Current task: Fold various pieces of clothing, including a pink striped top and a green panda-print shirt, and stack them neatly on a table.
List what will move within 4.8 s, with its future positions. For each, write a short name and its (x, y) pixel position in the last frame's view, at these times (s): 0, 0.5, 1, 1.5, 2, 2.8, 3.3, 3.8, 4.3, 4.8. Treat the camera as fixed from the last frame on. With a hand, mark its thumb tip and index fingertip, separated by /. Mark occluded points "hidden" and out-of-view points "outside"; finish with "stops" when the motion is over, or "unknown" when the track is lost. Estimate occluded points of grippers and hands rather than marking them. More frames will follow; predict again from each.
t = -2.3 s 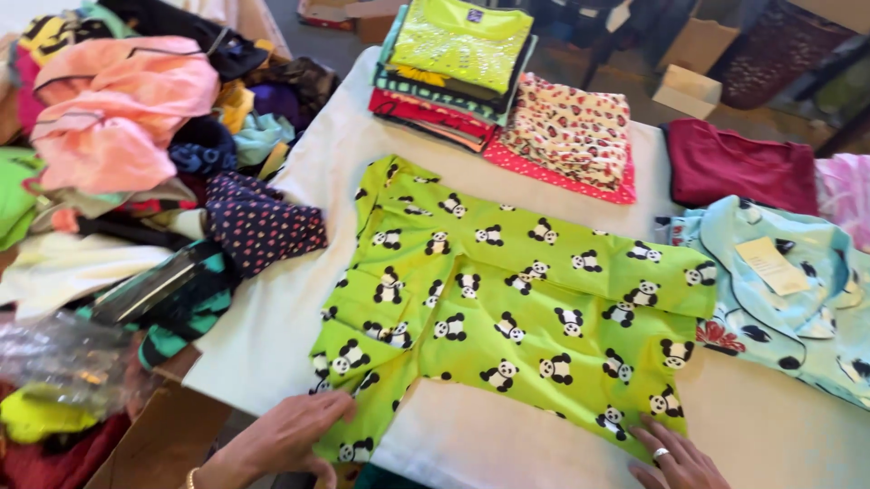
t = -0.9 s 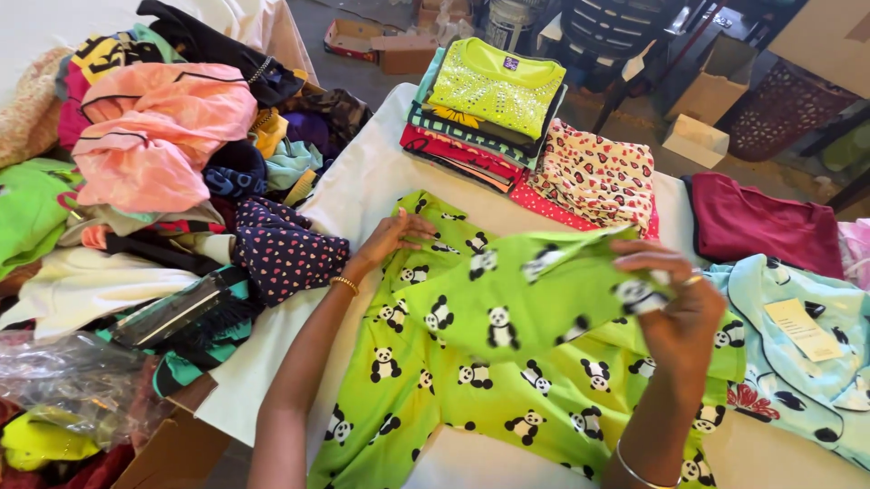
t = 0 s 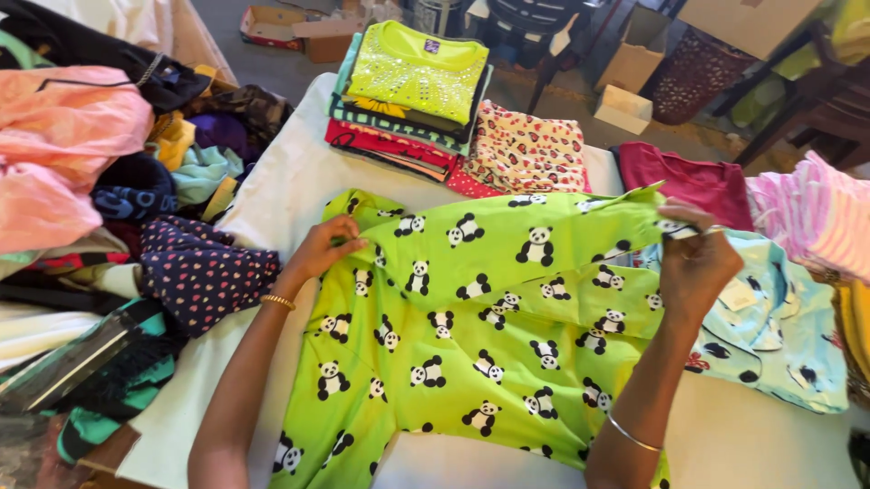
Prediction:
green panda-print shirt: (469, 333) (465, 339) (466, 340) (467, 338) (467, 337) (484, 364) (493, 343) (499, 356) (498, 354) (496, 285)
left hand: (366, 247)/(358, 239) (356, 237)/(352, 234) (351, 228)/(342, 229) (439, 320)/(436, 296) (443, 322)/(438, 308) (372, 436)/(371, 403) outside/(240, 473) outside (236, 368)/(271, 309) (358, 107)/(357, 102)
right hand: (668, 229)/(667, 208) (627, 304)/(619, 291) (633, 310)/(625, 295) (623, 288)/(646, 288) (620, 307)/(646, 291) outside/(626, 425) outside/(655, 459) (667, 487)/(665, 459) (715, 405)/(709, 391) (662, 293)/(670, 290)

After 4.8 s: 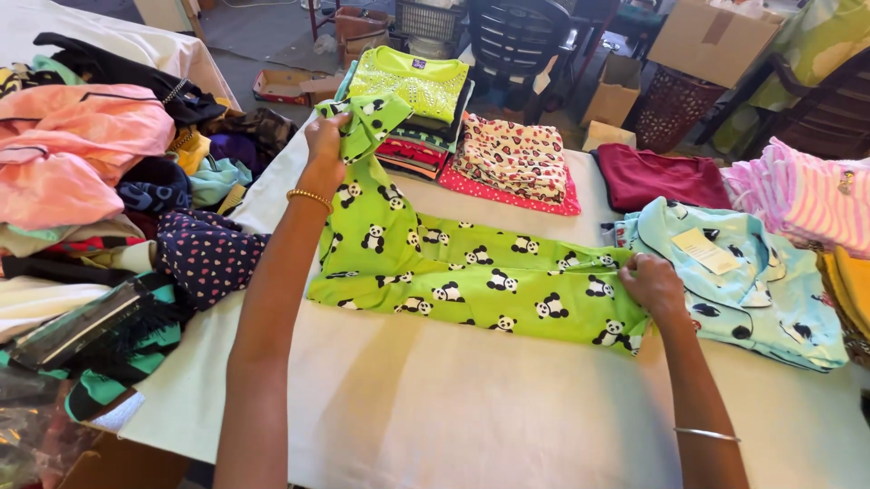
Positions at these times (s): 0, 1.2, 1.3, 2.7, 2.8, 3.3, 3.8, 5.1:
green panda-print shirt: (473, 269) (474, 270) (474, 267) (477, 277) (479, 280) (479, 279) (480, 281) (481, 312)
left hand: (348, 112)/(348, 109) (522, 329)/(513, 325) (489, 324)/(489, 315) (392, 313)/(388, 269) (385, 326)/(385, 278) (366, 301)/(378, 293) (356, 296)/(364, 289) (381, 266)/(357, 230)
right hand: (621, 268)/(629, 266) (540, 281)/(546, 266) (546, 273)/(553, 252) (608, 335)/(610, 316) (629, 337)/(635, 320) (631, 366)/(647, 366) (673, 357)/(686, 353) (642, 352)/(679, 335)

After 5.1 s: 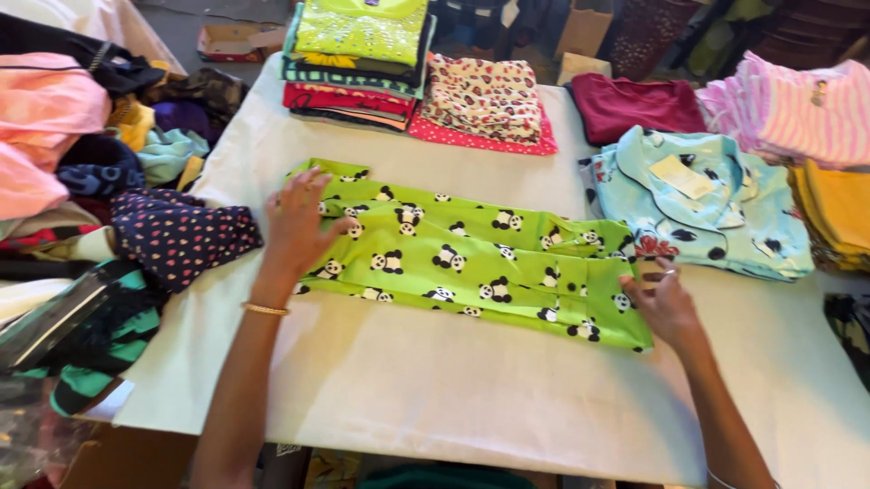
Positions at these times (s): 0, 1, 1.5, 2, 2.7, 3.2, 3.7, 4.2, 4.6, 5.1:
green panda-print shirt: (459, 255) (450, 251) (452, 252) (398, 240) (389, 239) (399, 240) (381, 247) (375, 241) stops
left hand: (350, 217)/(319, 181) (314, 215)/(295, 204) (499, 296)/(498, 266) (441, 239)/(452, 230) (415, 261)/(400, 213) (448, 230)/(442, 229) (434, 216)/(432, 213) (448, 219)/(450, 195) (447, 206)/(445, 197) (457, 226)/(435, 184)
right hand: (622, 280)/(659, 260) (600, 292)/(640, 280) (599, 291)/(611, 289) (503, 215)/(515, 190) (510, 199)/(517, 189) (458, 205)/(469, 193) (458, 197)/(463, 195) (471, 175)/(465, 188) (456, 183)/(463, 183) (475, 194)/(486, 196)

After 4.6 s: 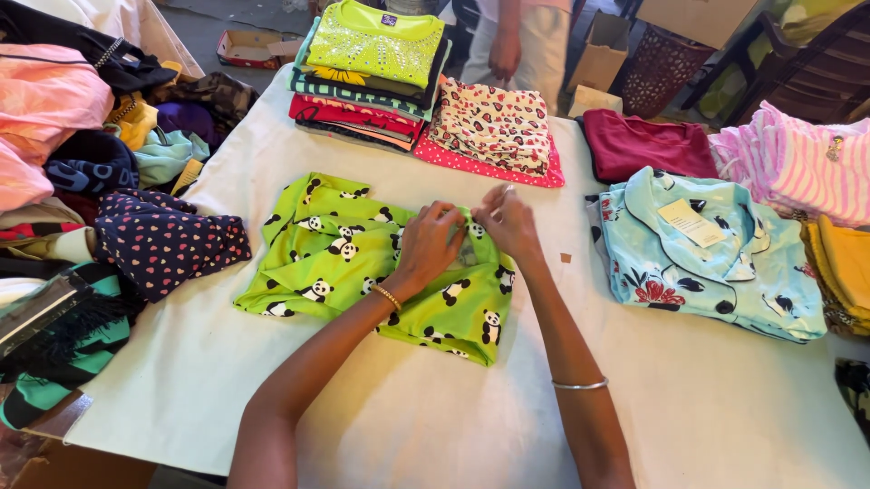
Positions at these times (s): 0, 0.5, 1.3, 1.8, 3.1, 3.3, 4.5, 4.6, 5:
left hand: (460, 233)/(460, 224) (468, 254)/(449, 209) (466, 253)/(469, 245) (463, 254)/(466, 248) (464, 263)/(463, 261) (464, 266)/(464, 266) (456, 228)/(422, 180) (448, 228)/(416, 184) (446, 213)/(418, 191)
right hand: (471, 210)/(478, 210) (488, 222)/(499, 224) (503, 220)/(507, 213) (489, 256)/(487, 246) (484, 256)/(484, 236) (493, 252)/(486, 236) (500, 196)/(488, 197) (499, 194)/(492, 196) (457, 248)/(476, 209)

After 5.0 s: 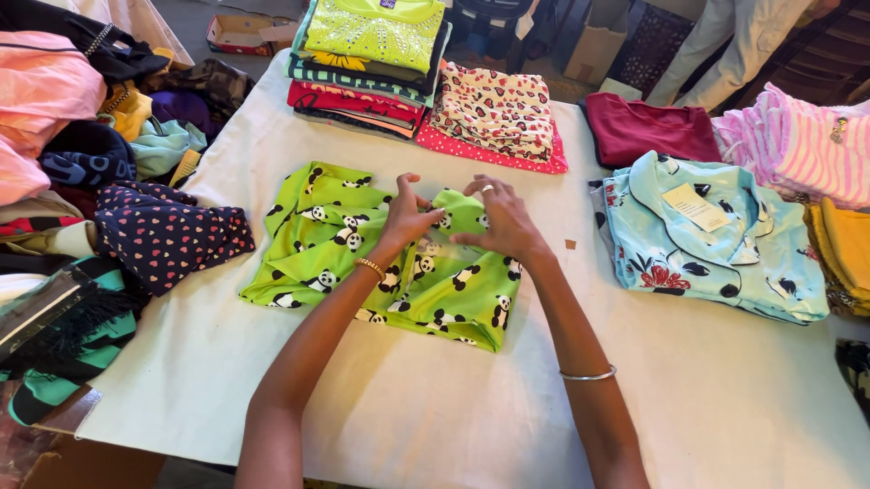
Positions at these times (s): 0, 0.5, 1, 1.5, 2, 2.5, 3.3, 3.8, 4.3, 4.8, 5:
green panda-print shirt: (389, 255) (392, 258) (396, 257) (390, 253) (393, 258) (399, 256) stops
left hand: (441, 198)/(412, 177) (441, 202)/(413, 196) (450, 199)/(435, 179) (508, 285)/(494, 251) (413, 313)/(407, 300) (428, 247)/(404, 233) (438, 267)/(422, 254) (452, 207)/(446, 197) (433, 210)/(424, 203) (474, 264)/(468, 222) (476, 266)/(433, 214)
right hand: (452, 234)/(471, 194) (466, 256)/(477, 223) (445, 301)/(450, 282) (522, 227)/(532, 221) (504, 339)/(511, 323) (511, 348)/(524, 327) (499, 345)/(502, 337) (523, 240)/(525, 236) (517, 224)/(527, 222) (473, 258)/(499, 226) (466, 273)/(496, 241)

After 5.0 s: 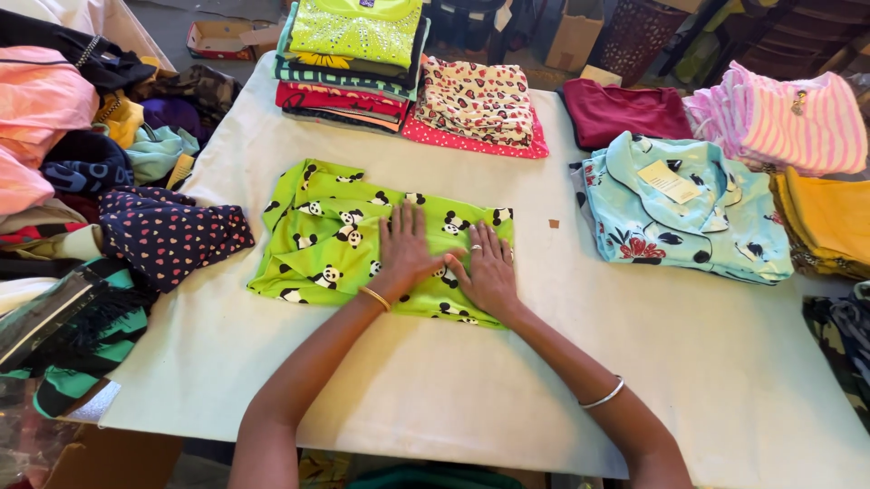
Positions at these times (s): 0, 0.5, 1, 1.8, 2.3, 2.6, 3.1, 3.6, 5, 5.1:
green panda-print shirt: (389, 246) (391, 247) (418, 255) (464, 261) (459, 264) (461, 261) (457, 262) (463, 267) (535, 280) (539, 280)
left hand: (460, 249)/(415, 201) (475, 275)/(463, 244) (545, 312)/(548, 302) (331, 221)/(323, 225) (334, 229)/(311, 216) (340, 218)/(317, 203) (361, 186)/(351, 190) (370, 197)/(352, 191) (496, 203)/(459, 195) (500, 218)/(471, 214)
right hand: (450, 256)/(477, 224) (496, 248)/(515, 263) (525, 257)/(526, 258) (480, 273)/(485, 252) (364, 296)/(362, 283) (338, 328)/(341, 290) (351, 337)/(338, 308) (356, 330)/(351, 306) (573, 324)/(592, 328) (580, 321)/(587, 315)

